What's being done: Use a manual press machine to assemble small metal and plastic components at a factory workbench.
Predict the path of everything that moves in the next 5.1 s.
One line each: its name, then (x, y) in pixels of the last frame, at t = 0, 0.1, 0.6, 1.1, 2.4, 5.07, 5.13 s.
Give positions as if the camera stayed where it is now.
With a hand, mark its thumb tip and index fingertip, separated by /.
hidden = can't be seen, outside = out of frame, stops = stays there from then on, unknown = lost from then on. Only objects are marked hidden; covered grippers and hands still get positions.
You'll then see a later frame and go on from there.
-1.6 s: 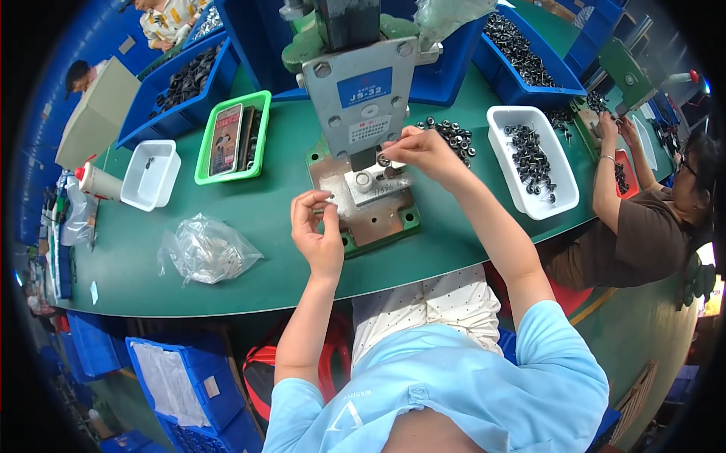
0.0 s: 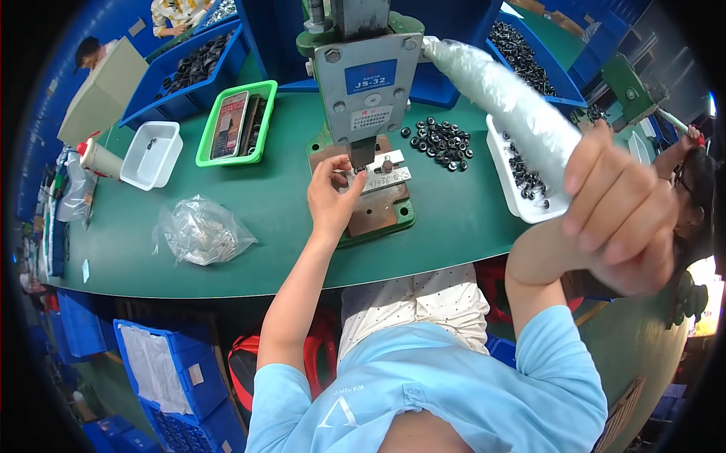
plastic-wrapped press lever with red knob: (524, 113) (507, 129) (517, 98) outside outside (516, 68) (509, 96)
left hand: (364, 176)/(348, 161) (363, 176)/(348, 162) (342, 159)/(347, 156) (291, 147)/(301, 145) (360, 163)/(337, 152) (363, 176)/(346, 155) (362, 177)/(346, 158)
right hand: (662, 239)/(620, 248) (611, 283)/(573, 276) (668, 235)/(628, 236) (548, 21)/outside (432, 134)/(433, 126) (699, 178)/(668, 141) (647, 257)/(632, 237)

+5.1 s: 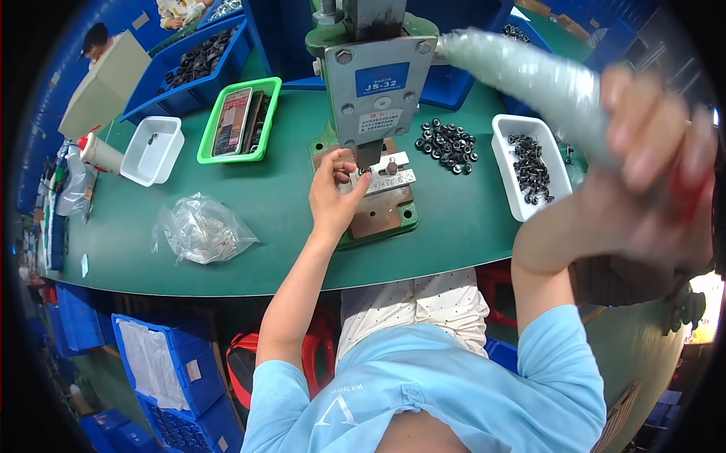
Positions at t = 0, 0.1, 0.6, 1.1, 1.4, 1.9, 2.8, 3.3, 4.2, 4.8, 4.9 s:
plastic-wrapped press lever with red knob: (539, 85) (528, 111) (542, 131) (480, 27) (466, 26) stops
small black round cap: (364, 172) (365, 172) (365, 167) (365, 167) (365, 167) (365, 167) (365, 167) (365, 167) (459, 157) (515, 154) hidden
left hand: (367, 177)/(350, 155) (366, 178)/(350, 158) (345, 177)/(351, 168) (340, 152)/(351, 159) (345, 147)/(355, 155) (318, 132)/(328, 143) (320, 156)/(324, 150) (364, 166)/(366, 163) (360, 164)/(348, 153) (335, 176)/(330, 164) (340, 177)/(335, 163)
right hand: (705, 204)/(678, 165) (650, 275)/(637, 255) (638, 291)/(609, 265) unknown

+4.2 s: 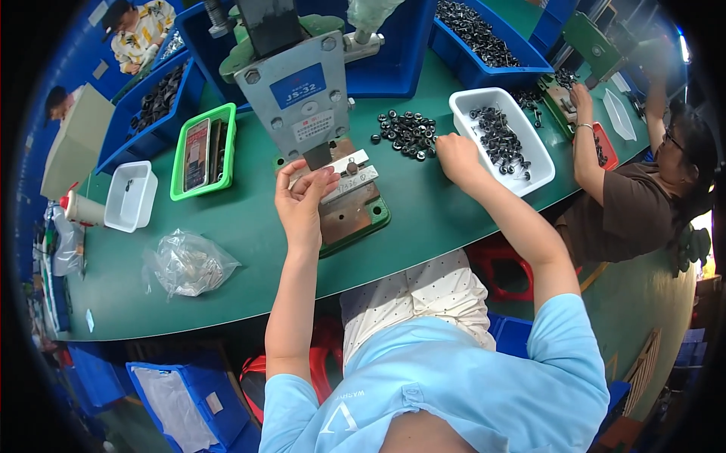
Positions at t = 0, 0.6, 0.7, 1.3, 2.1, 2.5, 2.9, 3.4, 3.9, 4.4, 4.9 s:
plastic-wrapped press lever with red knob: (372, 14) (372, 14) (372, 14) (372, 14) (372, 14) (399, 51) (435, 111) (449, 65) outside (382, 2) (382, 2)
small black round cap: (413, 143) (472, 127) hidden hidden hidden hidden hidden hidden hidden hidden hidden
small black round cap: hidden hidden hidden (341, 164) (325, 177) (324, 178) (325, 178) (321, 174) stops
left hand: (319, 170)/(307, 162) (299, 187)/(292, 177) (303, 187)/(297, 175) (305, 192)/(295, 178) (328, 180)/(323, 174) (328, 180)/(315, 170) (326, 182)/(315, 173) (310, 177)/(316, 168) (338, 171)/(347, 171) (332, 164)/(336, 168) (335, 191)/(339, 195)
right hand: (446, 150)/(445, 148) (471, 129)/(482, 126) (462, 143)/(474, 140) (352, 167)/(345, 147) (446, 35)/(444, 22) unknown

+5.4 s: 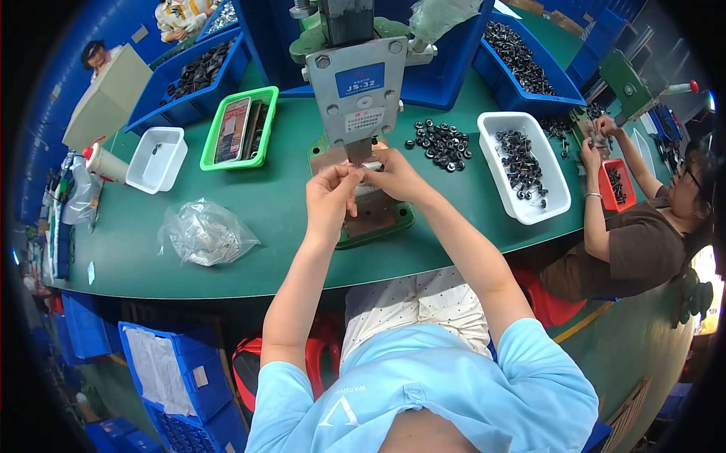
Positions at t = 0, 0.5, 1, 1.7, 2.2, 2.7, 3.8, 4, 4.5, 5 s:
small black round cap: (368, 165) (521, 133) hidden hidden hidden hidden hidden hidden hidden hidden
small black round cap: hidden hidden hidden (386, 150) (359, 169) (359, 171) (359, 172) (359, 172) (463, 137) hidden
left hand: (358, 170)/(360, 175) (348, 179)/(347, 183) (360, 166)/(359, 169) (347, 167)/(345, 163) (360, 174)/(355, 168) (362, 177)/(354, 170) (355, 191)/(359, 196) (342, 194)/(344, 198) (364, 172)/(361, 174) (360, 172)/(344, 154)
right hand: (355, 173)/(348, 160) (519, 134)/(517, 128) (492, 148)/(490, 141) (393, 152)/(389, 146) (423, 104)/(417, 98) unknown

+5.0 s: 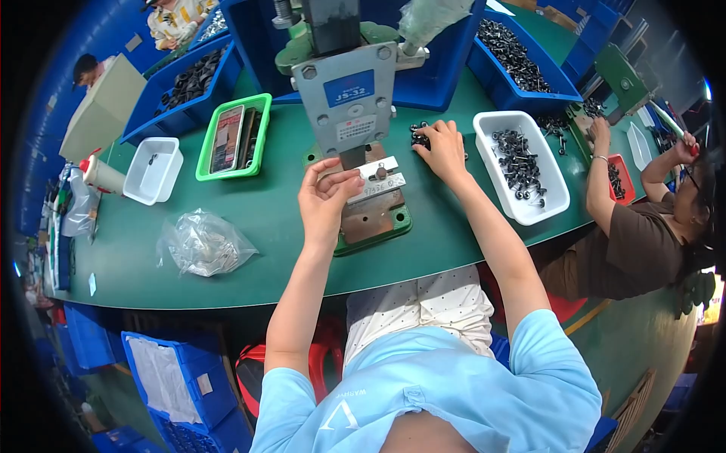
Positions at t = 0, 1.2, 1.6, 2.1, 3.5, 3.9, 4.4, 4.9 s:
plastic-wrapped press lever with red knob: (431, 19) (431, 19) (456, 1) (494, 82) (433, 14) stops
small black round cap: hidden (350, 180) (352, 178) (350, 178) (350, 178) (350, 178) (442, 167) hidden
left hand: (355, 179)/(339, 161) (358, 178)/(351, 173) (358, 182)/(353, 174) (345, 184)/(344, 184) (384, 176)/(387, 176) (357, 204)/(355, 207) (357, 183)/(352, 187) (352, 168)/(348, 170)
right hand: (419, 148)/(422, 136) (412, 130)/(415, 110) unknown

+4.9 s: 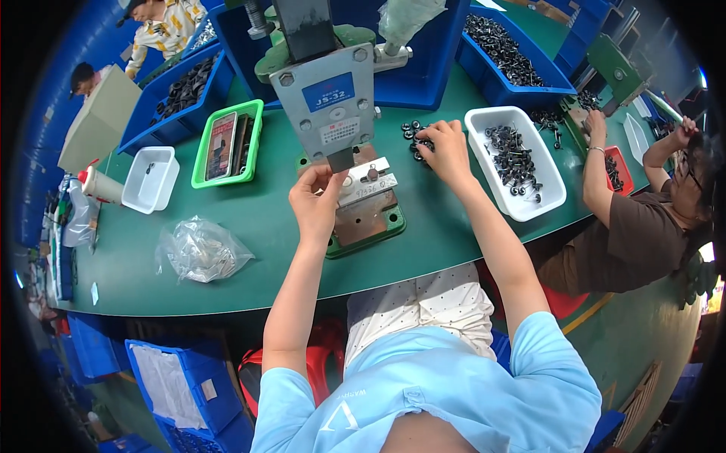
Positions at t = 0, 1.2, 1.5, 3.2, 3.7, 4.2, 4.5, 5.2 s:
small black round cap: hidden (347, 181) (346, 179) (345, 180) (345, 180) (345, 180) (345, 180) (461, 135)
left hand: (343, 171)/(339, 173) (351, 183)/(341, 178) (350, 182)/(339, 176) (322, 160)/(331, 166) (315, 158)/(323, 167) (288, 173)/(295, 177) (291, 198)/(295, 200) (345, 175)/(330, 177)
right hand: (424, 148)/(423, 139) outside unknown

